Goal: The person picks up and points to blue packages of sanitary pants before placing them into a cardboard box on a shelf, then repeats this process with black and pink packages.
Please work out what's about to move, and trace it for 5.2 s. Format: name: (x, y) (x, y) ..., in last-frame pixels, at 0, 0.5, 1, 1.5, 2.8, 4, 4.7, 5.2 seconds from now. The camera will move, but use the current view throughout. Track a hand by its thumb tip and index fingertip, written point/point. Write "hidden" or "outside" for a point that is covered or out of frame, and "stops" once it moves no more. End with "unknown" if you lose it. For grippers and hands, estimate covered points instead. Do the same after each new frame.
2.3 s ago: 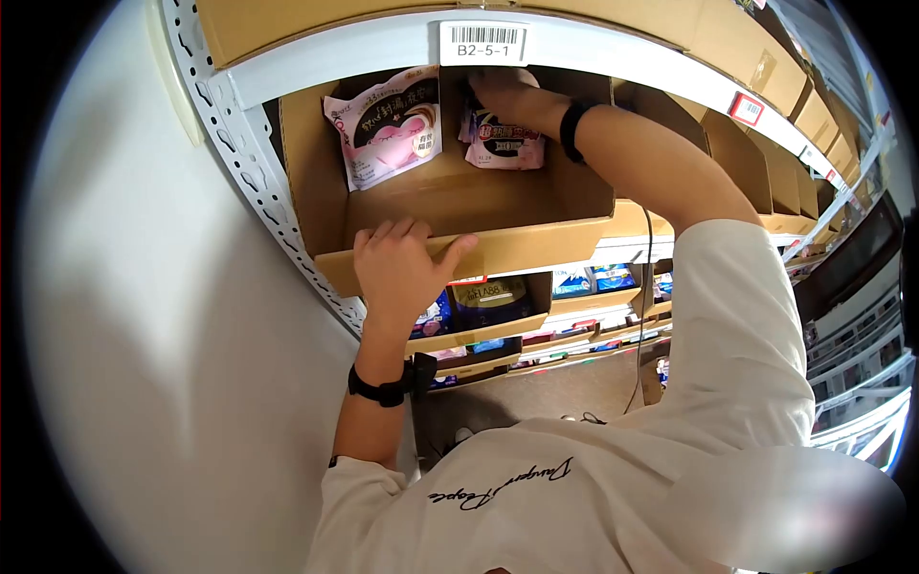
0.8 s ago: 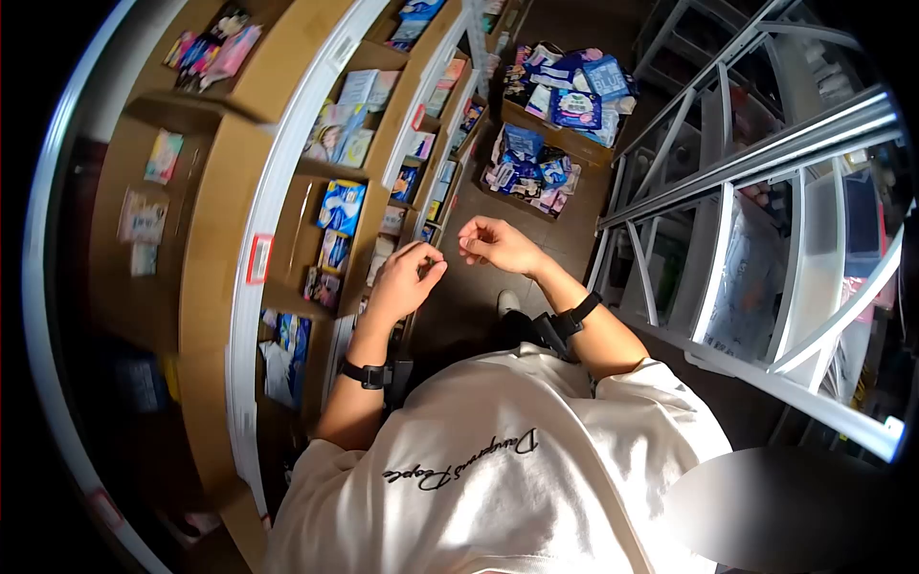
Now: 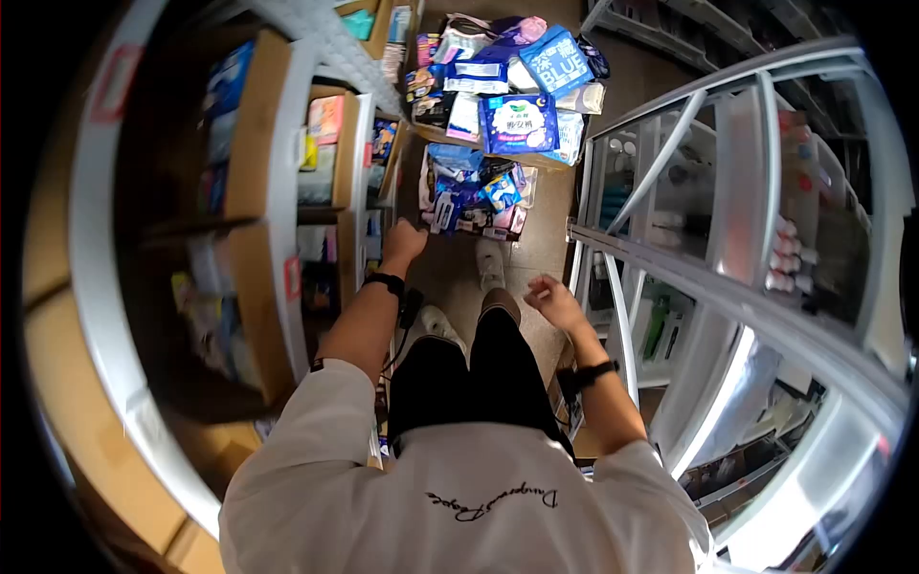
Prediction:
pink and black Kotex pack, size M: (428, 184) (428, 184) (427, 181) (411, 161) outside outside outside outside
left hand: (424, 228)/(406, 222) (425, 194)/(415, 199) (425, 193)/(422, 198) (409, 175)/(407, 170) outside outside outside outside
right hand: (527, 295)/(532, 283) (545, 287)/(550, 282) (551, 265)/(554, 260) (506, 245)/(514, 210) outside outside unknown

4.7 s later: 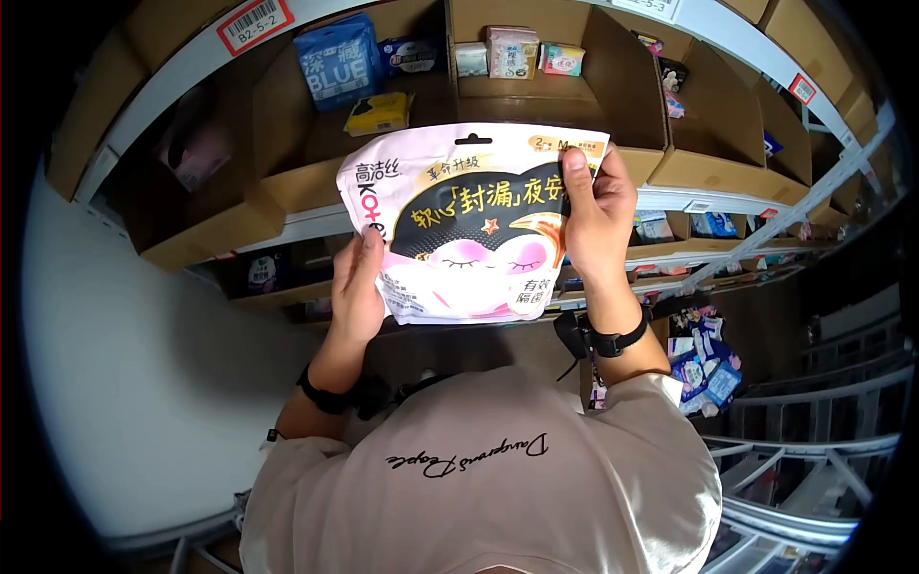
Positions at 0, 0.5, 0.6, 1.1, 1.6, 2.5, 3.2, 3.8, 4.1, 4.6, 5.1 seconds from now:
pink and black Kotex pack, size M: (467, 224) (338, 224) (286, 237) (196, 255) (203, 272) (199, 254) (224, 252) (274, 288) (265, 275) (255, 272) (228, 262)
pink and black Kotex pack, size XL: (194, 143) (194, 143) (194, 143) (194, 143) (194, 143) (246, 128) (167, 192) (255, 201) (274, 185) (262, 182) (185, 186)
left hand: (362, 234)/(390, 217) (273, 257)/(292, 233) (235, 271)/(253, 249) (198, 306)/(197, 284) (198, 303)/(187, 293) (191, 289)/(186, 275) (190, 289)/(194, 240) (234, 304)/(238, 252) (231, 304)/(230, 252) (223, 298)/(224, 251) (206, 303)/(197, 267)
right hand: (567, 147)/(556, 143) (424, 120)/(413, 127) (343, 125)/(339, 133) (170, 171)/(180, 176) (203, 184)/(212, 186) (259, 102)/(253, 90) (195, 158)/(192, 166) (276, 153)/(286, 163) (229, 227)/(246, 187) (231, 245)/(252, 192) (200, 228)/(194, 200)

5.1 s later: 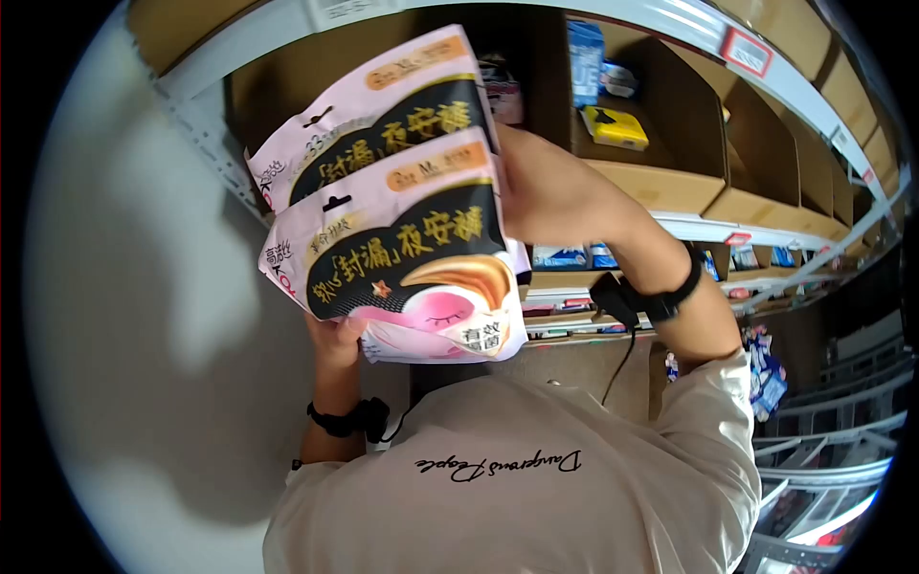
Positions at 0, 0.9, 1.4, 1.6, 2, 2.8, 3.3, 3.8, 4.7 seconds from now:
pink and black Kotex pack, size M: (405, 255) (327, 285) (333, 267) (340, 259) (357, 268) (405, 195) (545, 230) (731, 244) (794, 238)
pink and black Kotex pack, size XL: (376, 126) (398, 66) (388, 69) (386, 68) (389, 72) (395, 67) (395, 67) (395, 67) hidden
left hand: (365, 312)/(336, 257) (311, 331)/(288, 295) (316, 313)/(295, 276) (322, 307)/(301, 268) (336, 317)/(314, 274) (364, 237)/(348, 194) (497, 268)/(478, 203) (721, 269)/(704, 222) (786, 243)/(779, 212)
right hand: (470, 195)/(448, 148) (424, 56)/(437, 55) (410, 70)/(422, 75) (405, 54)/(418, 60) (416, 40)/(422, 38) (528, 146)/(541, 98) (676, 252)/(694, 175) (796, 264)/(806, 222) (820, 254)/(832, 225)

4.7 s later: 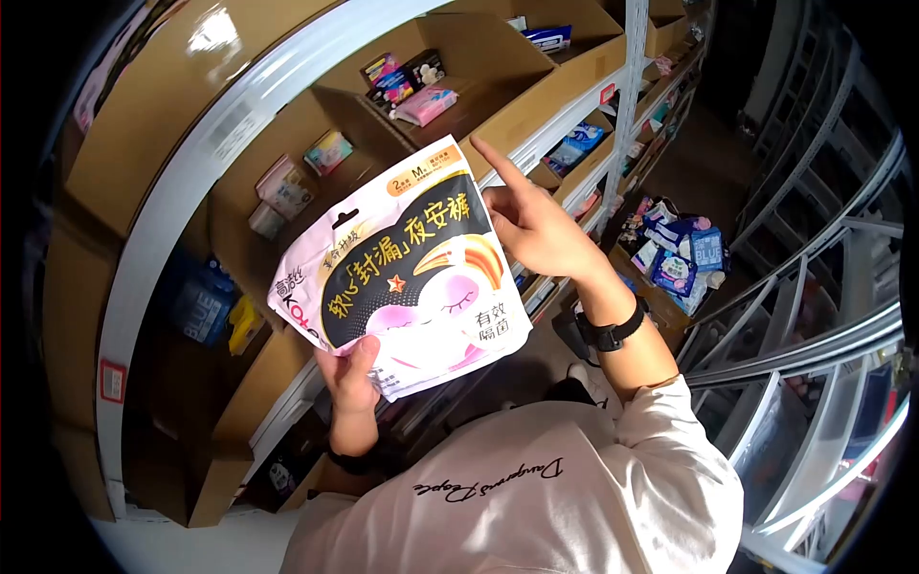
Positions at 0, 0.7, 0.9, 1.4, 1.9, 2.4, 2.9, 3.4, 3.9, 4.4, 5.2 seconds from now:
pink and black Kotex pack, size M: (409, 270) (575, 145) (609, 159) (634, 225) (612, 244) (554, 295) (521, 355) (457, 391) (429, 404) (424, 411) (421, 407)
left hand: (365, 337)/(339, 290) (566, 174)/(526, 149) (598, 182)/(575, 161) (626, 237)/(617, 226) (607, 262)/(597, 250) (545, 324)/(537, 302) (515, 385)/(503, 361) (451, 422)/(440, 396) (432, 428)/(415, 410) (434, 433)/(413, 422) (431, 432)/(404, 421)
right hand: (496, 214)/(478, 139) (655, 101)/(651, 60) (670, 132)/(670, 99) (657, 208)/(660, 182) (643, 213)/(644, 189) (597, 255)/(595, 223) (561, 300)/(557, 264) (489, 346)/(482, 312) (460, 378)/(450, 354) (463, 362)/(444, 346) (458, 372)/(429, 360)

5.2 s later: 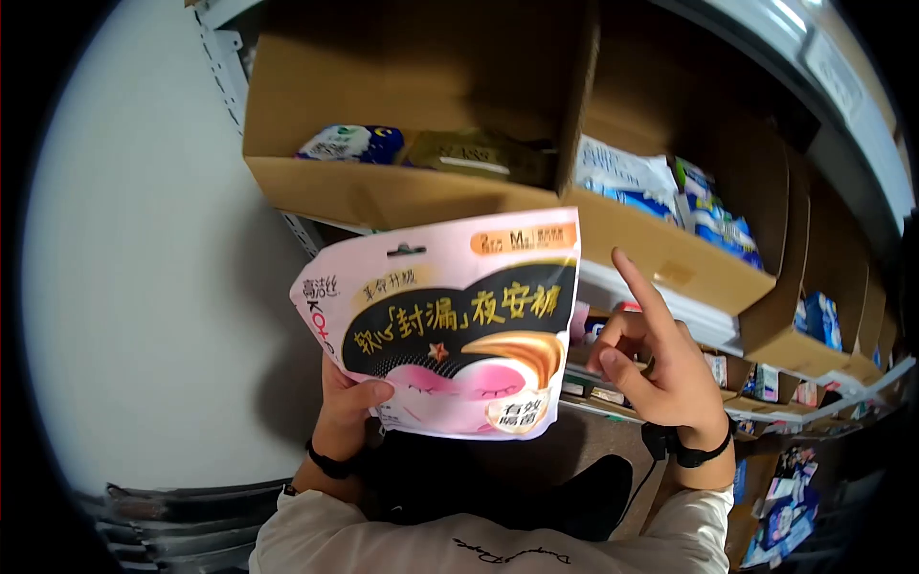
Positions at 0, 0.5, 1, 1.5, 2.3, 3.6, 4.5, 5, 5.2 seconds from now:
pink and black Kotex pack, size M: (445, 327) (420, 342) (419, 380) (512, 414) (526, 391) (404, 350) (441, 384) (446, 376) (437, 379)
pink and black Kotex pack, size M: (309, 260) (309, 260) (309, 260) (309, 260) (309, 260) (467, 249) (452, 298) (457, 286) (452, 287)
left hand: (391, 385)/(382, 303) (389, 394)/(366, 337) (382, 407)/(382, 367) (470, 433)/(481, 398) (489, 413)/(487, 385) (372, 375)/(383, 351) (412, 408)/(403, 364) (420, 403)/(407, 361) (411, 403)/(403, 362)
right hand: (613, 355)/(619, 251) (596, 309)/(578, 222) (525, 413)/(524, 357) (584, 457)/(602, 408) (599, 419)/(601, 372) (484, 256)/(485, 255) (544, 344)/(529, 327) (531, 375)/(520, 351) (521, 352)/(518, 324)

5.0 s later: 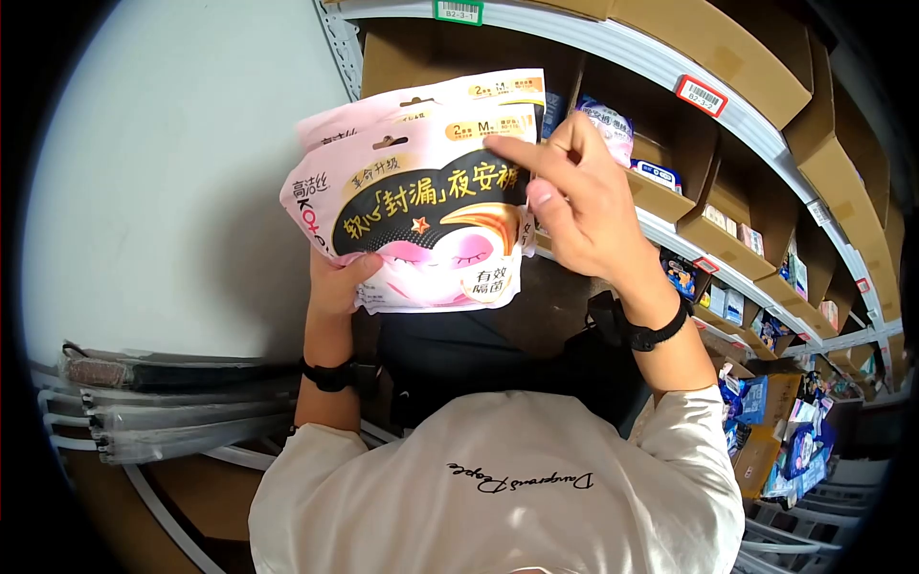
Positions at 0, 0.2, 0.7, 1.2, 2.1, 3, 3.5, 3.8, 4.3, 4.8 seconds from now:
pink and black Kotex pack, size M: (416, 215) (405, 222) (355, 188) (361, 202) (367, 189) (431, 130) (434, 111) stops
pink and black Kotex pack, size M: (431, 106) (424, 109) (450, 71) (470, 53) (457, 53) stops
open-front cardboard bin: (452, 60) (452, 60) (452, 60) (452, 60) (433, 102) (439, 104) (455, 103) (460, 91) (471, 99) (471, 99)
left hand: (377, 255)/(359, 196) (365, 257)/(354, 201) (324, 222)/(324, 196) (331, 229)/(330, 206) (323, 209)/(341, 206) (410, 167)/(385, 131) (434, 149)/(408, 112) (431, 135)/(412, 110) (508, 186)/(499, 158) (587, 279)/(594, 267)
right hand: (545, 176)/(522, 135) (523, 154)/(516, 119) (473, 65)/(477, 66) (489, 31)/(499, 32) (436, 163)/(446, 161) (443, 125)/(450, 128) (574, 189)/(576, 191) (725, 337)/(721, 341) (707, 427)/(704, 434) (731, 329)/(730, 319)

